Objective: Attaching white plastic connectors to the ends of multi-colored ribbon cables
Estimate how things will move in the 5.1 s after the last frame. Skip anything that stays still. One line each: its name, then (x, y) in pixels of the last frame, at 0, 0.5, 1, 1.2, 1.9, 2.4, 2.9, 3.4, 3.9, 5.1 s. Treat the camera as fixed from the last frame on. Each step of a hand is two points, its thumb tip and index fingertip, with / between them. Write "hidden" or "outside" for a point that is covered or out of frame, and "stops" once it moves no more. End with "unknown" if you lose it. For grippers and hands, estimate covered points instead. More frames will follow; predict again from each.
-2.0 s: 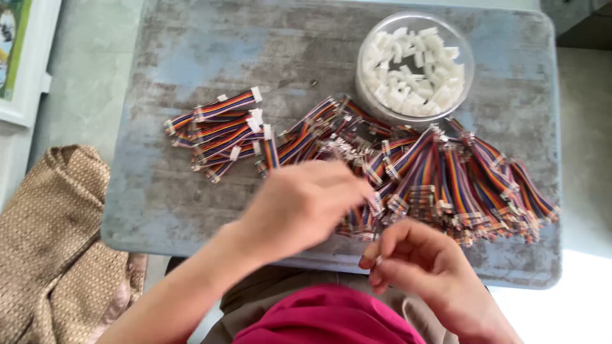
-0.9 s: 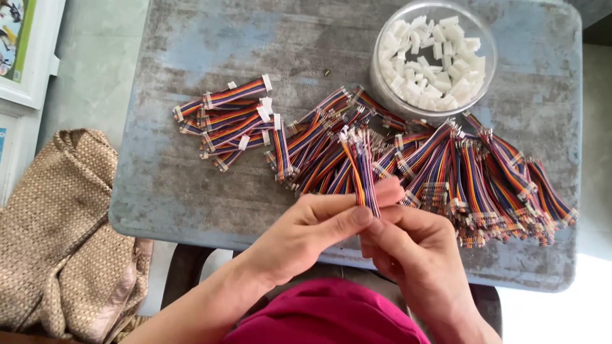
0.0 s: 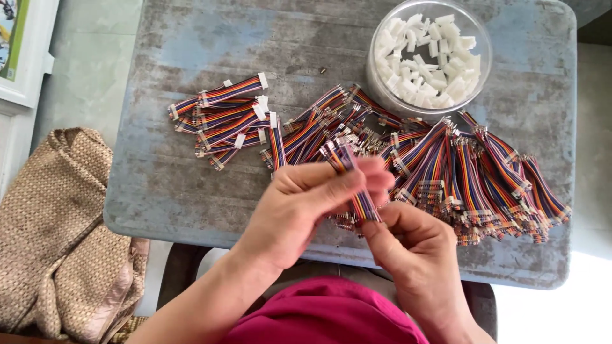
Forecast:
multi-colored ribbon cable: (353, 185) (346, 192) (344, 248) (341, 255) (329, 193) (361, 233) (356, 228) (357, 229) (359, 224) (345, 216)
white plastic connector: hidden hidden hidden hidden (391, 203) (375, 210) (371, 226) (373, 230) (373, 225) (359, 218)
left hand: (357, 180)/(380, 166) (339, 162)/(360, 143) (380, 226)/(352, 249) (373, 236)/(377, 248) (352, 197)/(358, 209) (359, 241)/(363, 252) (353, 237)/(348, 252) (355, 238)/(344, 251) (354, 230)/(343, 242) (347, 222)/(339, 234)
right hand: (366, 226)/(372, 243) (360, 230)/(362, 245) (374, 201)/(360, 208) (374, 212)/(361, 203) (395, 215)/(379, 156) (377, 227)/(368, 189) (375, 242)/(365, 220) (385, 236)/(369, 218) (383, 234)/(374, 213) (365, 226)/(360, 213)

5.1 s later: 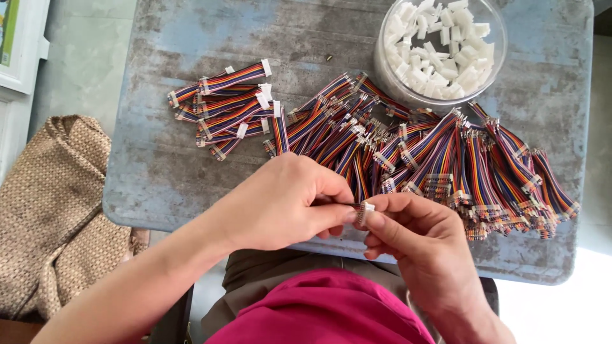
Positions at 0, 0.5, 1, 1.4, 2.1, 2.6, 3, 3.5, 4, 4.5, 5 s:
multi-colored ribbon cable: (352, 210) (353, 208) (353, 203) (348, 207) (355, 193) (356, 183) (354, 181) (237, 86) (223, 96) stops
white plastic connector: (366, 212) (365, 206) (364, 203) (360, 206) (372, 194) (369, 185) (365, 184) (260, 76) (254, 85) stops
left hand: (355, 216)/(347, 228) (354, 217)/(331, 237) (355, 210)/(322, 222) (344, 209)/(315, 218) (349, 195)/(341, 197) (355, 190)/(345, 199) (348, 185)/(345, 193) (253, 86)/(247, 84) (328, 131)/(329, 128) (433, 164)/(405, 138) (376, 98)/(375, 105)
right hand: (373, 220)/(367, 207) (373, 214)/(369, 201) (368, 210)/(363, 200) (361, 215)/(359, 204) (380, 202)/(376, 189) (376, 194)/(371, 181) (373, 191)/(368, 180) (478, 69)/(468, 53) (411, 56)/(421, 64) outside (502, 102)/(509, 130)

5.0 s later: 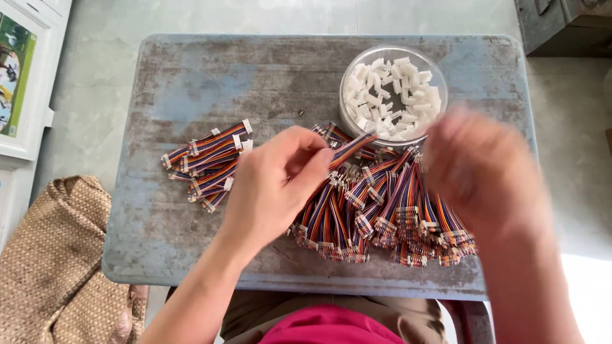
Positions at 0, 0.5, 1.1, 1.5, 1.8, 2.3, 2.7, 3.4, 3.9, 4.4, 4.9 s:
handful of white plastic connectors: hidden hidden hidden hidden (394, 233) (383, 256) (380, 234) (404, 264) (390, 242) (384, 237) (374, 240)
multi-colored ribbon cable: (346, 152) (375, 188) (331, 250) (339, 275) (327, 232) (345, 241) (346, 244) (339, 249) (337, 247) (338, 235) (329, 232)
white plastic connector: hidden hidden hidden hidden hidden (352, 227) (351, 229) (355, 244) (353, 245) (352, 229) (342, 230)
left hand: (329, 158)/(330, 162) (345, 245)/(334, 185) (351, 245)/(364, 247) (365, 261)/(352, 281) (347, 224)/(357, 227) (344, 250)/(353, 255) (345, 253)/(353, 261) (338, 260)/(332, 274) (335, 255)/(325, 269) (340, 248)/(327, 268) (328, 239)/(313, 261)
right hand: (431, 150)/(439, 173) (359, 229)/(377, 266) (386, 217)/(363, 211) (363, 219)/(345, 224) (384, 187)/(347, 185) (361, 232)/(348, 224) (362, 243)/(347, 208) (364, 253)/(350, 233) (357, 252)/(352, 237) (354, 235)/(348, 226) (339, 241)/(335, 226)

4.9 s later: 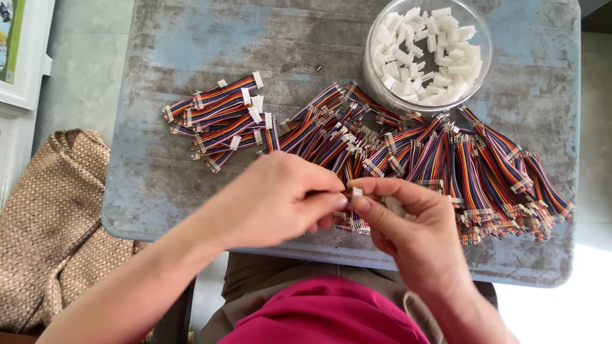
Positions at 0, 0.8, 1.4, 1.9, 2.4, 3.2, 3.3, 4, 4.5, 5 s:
handful of white plastic connectors: (395, 205) (402, 234) (408, 256) (402, 230) (414, 234) hidden hidden (415, 209) (404, 214) (412, 215)
multi-colored ribbon cable: (345, 194) (245, 95) stops
white plastic connector: (358, 193) (268, 72) stops
multi-colored ribbon cable: hidden (405, 156) (350, 215) (349, 177) (351, 189) (342, 255) (334, 246) (361, 190) (366, 213) (362, 223)
white plastic connector: hidden hidden hidden hidden hidden hidden hidden hidden (370, 199) (377, 216)
left hand: (344, 201)/(327, 223) (379, 136)/(367, 158) (322, 142)/(387, 180) (366, 191)/(381, 186) (362, 176)/(379, 177) (381, 233)/(391, 240) (384, 214)/(386, 227) (365, 199)/(366, 221) (369, 224)/(375, 238) (360, 234)/(357, 246)
right hand: (356, 204)/(351, 188) (409, 180)/(381, 184) (361, 268)/(357, 267) (358, 224)/(365, 241) (365, 236)/(352, 230) (375, 200)/(357, 201) (384, 187)/(370, 185) (411, 191)/(388, 176) (375, 200)/(384, 202) (385, 227)/(369, 204)

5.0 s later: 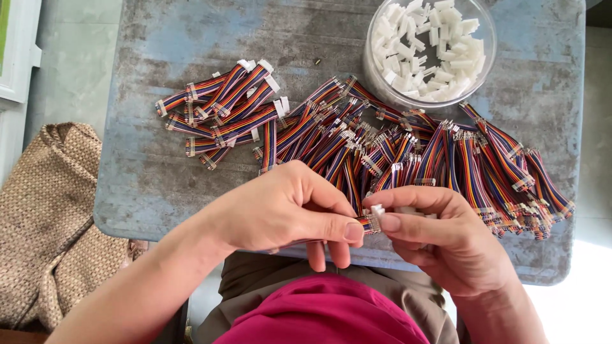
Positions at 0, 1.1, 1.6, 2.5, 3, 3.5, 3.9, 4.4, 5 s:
handful of white plastic connectors: (413, 214) (411, 214) (405, 210) (402, 210) (403, 211) (398, 210) (401, 208) (396, 207) (391, 214)
multi-colored ribbon cable: (363, 224) (354, 218) (351, 212) (352, 211) (349, 206) (346, 204) (352, 203) (346, 197) (343, 206)
white plastic connector: (378, 215) (369, 216) (367, 212) (368, 211) (362, 203) (358, 202) (364, 198) (359, 196) (352, 204)
left hand: (361, 235)/(357, 247) (352, 224)/(330, 241) (353, 226)/(321, 237) (351, 222)/(332, 237) (348, 217)/(326, 237) (347, 212)/(332, 228) (352, 213)/(341, 232) (342, 203)/(327, 225) (343, 215)/(321, 233)
right hand: (386, 226)/(369, 203) (377, 226)/(371, 205) (375, 221)/(367, 205) (377, 220)/(367, 204) (361, 212)/(361, 201) (358, 211)/(356, 200) (366, 208)/(363, 195) (358, 207)/(357, 194) (352, 213)/(349, 202)

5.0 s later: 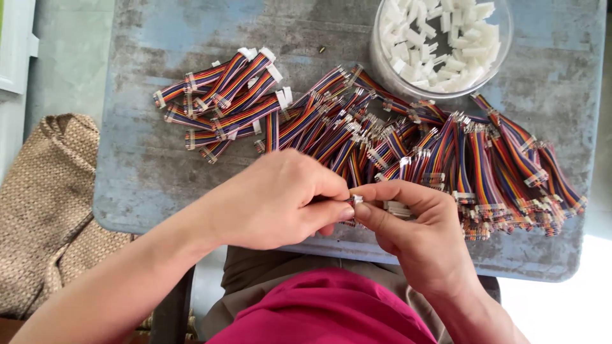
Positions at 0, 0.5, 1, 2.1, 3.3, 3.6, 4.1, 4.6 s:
handful of white plastic connectors: (398, 209) (398, 203) (400, 201) hidden hidden (416, 215) (408, 220) hidden
multi-colored ribbon cable: (348, 202) (338, 191) (344, 195) (265, 101) (220, 104) stops
white plastic connector: (358, 200) (359, 190) (359, 196) (289, 102) (263, 103) (256, 103) stops
multi-colored ribbon cable: hidden hidden hidden hidden (384, 161) (386, 133) (379, 120) (355, 159)
left hand: (348, 211)/(324, 229) (341, 198)/(321, 208) (342, 195)/(337, 203) (275, 107)/(286, 110) (398, 108)/(390, 116) (384, 174)/(409, 157) (385, 157)/(410, 146) (361, 132)/(382, 122)
right hand: (357, 208)/(354, 196) (360, 198)/(358, 189) (364, 203)/(355, 189) (418, 164)/(409, 139) (392, 205)/(377, 199) (389, 176)/(380, 192) (381, 172)/(393, 208) (376, 199)/(352, 192)

